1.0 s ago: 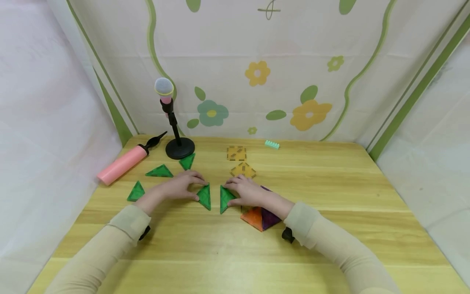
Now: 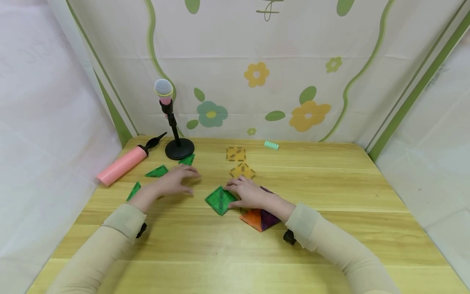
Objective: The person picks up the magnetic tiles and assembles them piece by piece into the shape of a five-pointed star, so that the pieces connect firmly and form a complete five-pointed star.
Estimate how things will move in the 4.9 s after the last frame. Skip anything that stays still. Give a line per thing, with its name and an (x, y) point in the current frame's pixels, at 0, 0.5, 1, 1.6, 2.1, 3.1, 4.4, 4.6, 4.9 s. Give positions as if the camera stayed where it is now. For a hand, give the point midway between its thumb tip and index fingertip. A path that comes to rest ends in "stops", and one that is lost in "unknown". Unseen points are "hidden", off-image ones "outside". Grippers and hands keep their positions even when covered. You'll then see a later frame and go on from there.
green triangular magnetic tile: (188, 160) (188, 160) (188, 160) (188, 160) (186, 163) (187, 164) (200, 175) stops
left hand: (196, 185) (170, 185) (166, 190) stops
right hand: (224, 199) (224, 199) (216, 195) (196, 183) (186, 181) (185, 182) (201, 179) (199, 178) (204, 179)

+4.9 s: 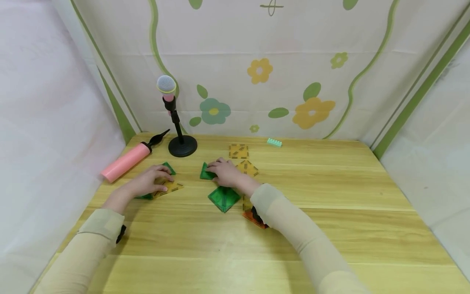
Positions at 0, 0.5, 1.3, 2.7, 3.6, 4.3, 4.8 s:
yellow triangular magnetic tile: (171, 187) (171, 186) (173, 183) (199, 168) (206, 164) stops
left hand: (168, 187) (169, 186) (173, 184) (195, 169) (179, 166) (162, 166) (169, 172)
right hand: (207, 176) (213, 177) (206, 182) (213, 176) (214, 172) stops

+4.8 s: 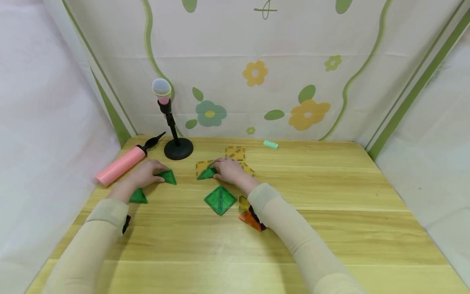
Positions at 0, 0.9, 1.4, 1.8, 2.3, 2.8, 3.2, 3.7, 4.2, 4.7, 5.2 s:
green triangular magnetic tile: (169, 176) (186, 190) (185, 190) (185, 190) (184, 190) (183, 188) stops
green triangular magnetic tile: (139, 196) (139, 196) (139, 196) (136, 196) (147, 196) (159, 195) (170, 194) stops
left hand: (165, 175) (181, 186) (142, 184) (136, 190) (145, 191) (159, 190) (169, 189) (171, 187) (184, 180) (221, 185) (243, 206)
right hand: (210, 172) (211, 172) (210, 172) (210, 172) (188, 193) (186, 195) (186, 195) (187, 195) (213, 184) (246, 187) (261, 194)

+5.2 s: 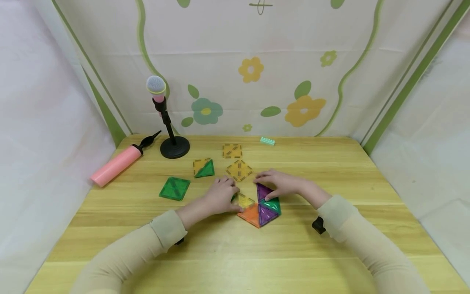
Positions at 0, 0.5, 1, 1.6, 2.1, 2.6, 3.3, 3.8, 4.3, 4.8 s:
green triangular magnetic tile: (214, 203) (214, 203) (214, 203) (214, 203) (214, 203) (214, 203) (214, 203) (211, 199) (212, 200) (203, 195)
green triangular magnetic tile: (224, 202) (224, 202) (224, 202) (224, 202) (224, 202) (224, 202) (224, 202) (224, 197) (223, 197) (216, 192)
multicolored magnetic tile pentagon: (258, 204) (260, 204) (260, 205) (259, 203) (260, 202) (262, 205) (261, 206) (258, 206) (254, 206) (249, 208)
left hand: (241, 203) (241, 204) (242, 197) (244, 192) (248, 190) (252, 192) (225, 187) (220, 195) (219, 196) (210, 184)
right hand: (259, 191) (260, 192) (264, 187) (265, 183) (262, 186) (261, 189) (260, 201) (257, 204) (253, 203) (248, 205)

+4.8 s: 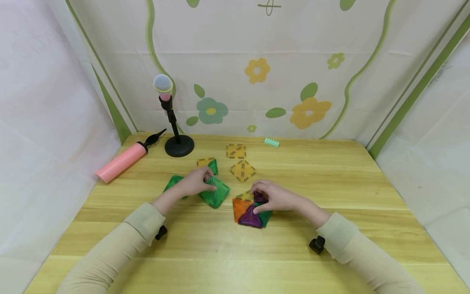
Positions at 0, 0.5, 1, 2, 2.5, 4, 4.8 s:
green triangular magnetic tile: (209, 194) (210, 181) (227, 182) (233, 188) (230, 192) (228, 197) (221, 206)
green triangular magnetic tile: (222, 191) (223, 179) (238, 179) (244, 186) (239, 190) (234, 190) (226, 199)
multicolored magnetic tile pentagon: (252, 208) (245, 210) stops
left hand: (214, 184) (213, 168) (231, 168) (232, 177) (229, 182) (174, 185) (175, 184)
right hand: (251, 205) (244, 204) (243, 175) (245, 183) (242, 187) (241, 200) (236, 205)

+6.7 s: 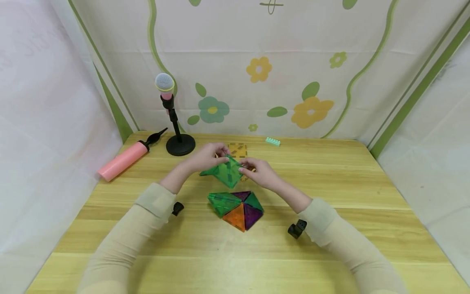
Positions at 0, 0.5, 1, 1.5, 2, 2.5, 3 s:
green triangular magnetic tile: (234, 171) (237, 172) (239, 174) (242, 179) (244, 184) (241, 188) (240, 187)
green triangular magnetic tile: (224, 175) (226, 174) (228, 177) (231, 181) (235, 186) (231, 189) (231, 189)
left hand: (228, 158) (229, 162) (231, 166) (235, 169) (236, 174) (232, 178) (214, 159)
right hand: (238, 168) (240, 171) (243, 172) (246, 178) (245, 182) (242, 185) (240, 188)

